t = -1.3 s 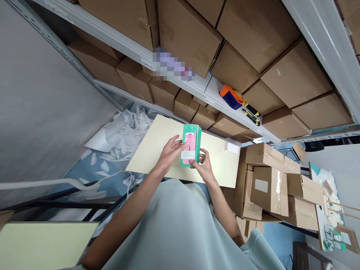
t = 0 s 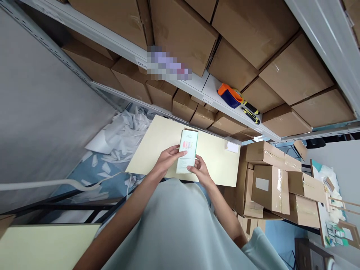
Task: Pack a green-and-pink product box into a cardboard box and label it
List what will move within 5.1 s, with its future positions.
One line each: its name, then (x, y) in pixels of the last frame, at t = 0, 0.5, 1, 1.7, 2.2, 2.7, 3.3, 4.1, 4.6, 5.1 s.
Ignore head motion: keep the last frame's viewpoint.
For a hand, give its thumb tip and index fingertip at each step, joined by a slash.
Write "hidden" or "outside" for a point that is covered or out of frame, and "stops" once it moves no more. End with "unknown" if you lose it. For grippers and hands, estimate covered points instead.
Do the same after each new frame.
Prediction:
green-and-pink product box: (187, 151) (189, 146) (191, 150) (189, 146) (188, 149) (194, 148) (191, 147) (197, 152) (192, 147) (170, 152)
left hand: (189, 153)/(184, 147) (190, 150)/(176, 139) (185, 149)/(181, 142) (192, 150)/(181, 139) (189, 152)/(179, 143) (190, 157)/(186, 149) (194, 162)/(187, 150) (201, 169)/(197, 161) (176, 152)/(175, 157) (151, 148)/(166, 154)
right hand: (186, 167)/(192, 156) (181, 162)/(194, 148) (189, 164)/(194, 152) (187, 158)/(200, 144) (187, 159)/(194, 148) (192, 159)/(199, 148) (193, 142)/(203, 127) (205, 144)/(201, 141) (204, 143)/(208, 139) (165, 165)/(169, 159)

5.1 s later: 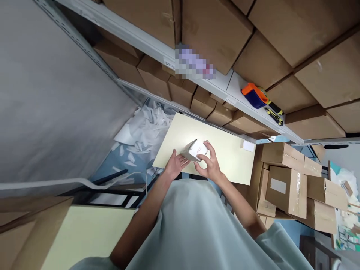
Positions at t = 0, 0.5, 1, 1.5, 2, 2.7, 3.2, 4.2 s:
green-and-pink product box: (194, 151) (181, 137) (179, 130) (181, 127) stops
left hand: (177, 146)/(189, 152) (161, 141)/(172, 145) (171, 139)/(176, 141) (158, 149)/(161, 150) (98, 244)/(94, 237) outside outside outside
right hand: (193, 165)/(196, 160) (184, 125)/(188, 121) (184, 119)/(183, 117) (183, 120)/(186, 118) (149, 183)/(147, 169) outside outside outside

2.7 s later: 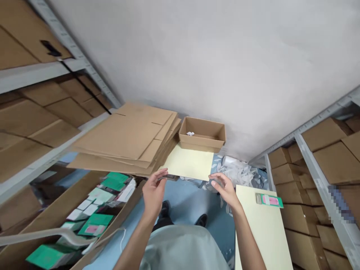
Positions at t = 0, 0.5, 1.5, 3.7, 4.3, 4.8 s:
brown cardboard box: (127, 133) (127, 133) (134, 136) (245, 263) (282, 266) (270, 262)
left hand: (166, 177)/(165, 171) (96, 167)/(98, 164) (126, 161)/(124, 161) (235, 221)/(236, 205) (295, 226)/(289, 220) (283, 219)/(281, 221)
right hand: (211, 182)/(211, 178) (127, 158)/(135, 156) (133, 151)/(135, 153) outside outside outside

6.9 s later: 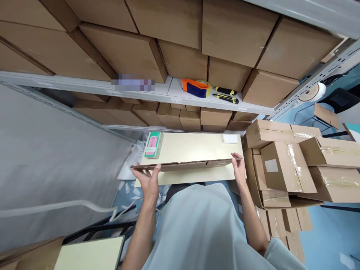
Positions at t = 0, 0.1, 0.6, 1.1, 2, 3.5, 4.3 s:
brown cardboard box: (188, 165) (188, 165) (190, 167) (195, 166) (202, 161) (198, 166) (197, 165)
left hand: (160, 165)/(136, 161) (161, 166)/(137, 160) (159, 161)/(138, 166) (166, 154)/(164, 157) (173, 167)/(170, 162) (188, 162)/(169, 147) (180, 165)/(169, 152)
right hand: (232, 158)/(233, 154) (232, 159)/(233, 154) (232, 167)/(238, 155) (231, 171)/(239, 157) (231, 161)/(232, 154) (215, 159)/(230, 143) (224, 159)/(225, 151)

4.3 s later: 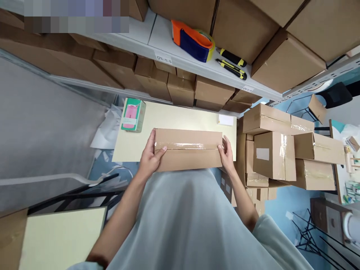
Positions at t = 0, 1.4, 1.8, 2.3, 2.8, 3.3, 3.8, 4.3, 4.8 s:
brown cardboard box: (188, 149) (161, 126) (168, 128) (160, 131) (155, 125) (153, 129) (151, 132) (96, 143) (96, 143)
left hand: (167, 147)/(154, 129) (151, 127)/(144, 112) (150, 124)/(144, 111) (139, 119)/(137, 106) (137, 115)/(140, 105) (139, 117)/(138, 104) (147, 119)/(151, 104) (174, 60)/(177, 41) (180, 78)/(181, 62)
right hand: (219, 146)/(221, 136) (207, 129)/(211, 125) (205, 130)/(208, 125) (201, 129)/(200, 122) unknown

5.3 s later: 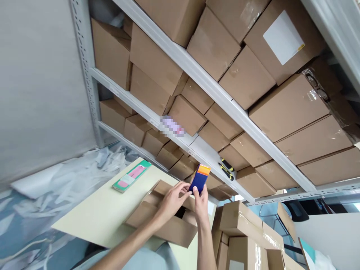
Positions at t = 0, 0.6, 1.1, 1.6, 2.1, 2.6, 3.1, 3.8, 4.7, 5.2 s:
brown cardboard box: (166, 215) (166, 215) (166, 215) (166, 215) (166, 215) (166, 215) (166, 215) (166, 215) (166, 215) (179, 201)
orange-and-blue tape dispenser: (200, 179) (191, 191) (188, 191) (192, 196) (182, 208) (169, 229) (190, 202) (184, 207) (181, 208) (182, 214)
left hand: (190, 191)/(191, 189) (177, 201)/(178, 200) (168, 191)/(175, 183) (172, 195)/(177, 197) (165, 202)/(166, 206) (153, 208)/(149, 218) (140, 193)/(138, 201) (144, 192)/(139, 199) (146, 199)/(140, 194) (157, 199)/(151, 195)
right hand: (196, 187)/(195, 183) (184, 197)/(184, 194) (182, 204)/(184, 199) (191, 210)/(192, 210) (178, 228)/(185, 216) (163, 245)/(179, 235) (186, 207)/(197, 211) (181, 211)/(191, 216) (175, 214)/(186, 220) (172, 221)/(188, 226)

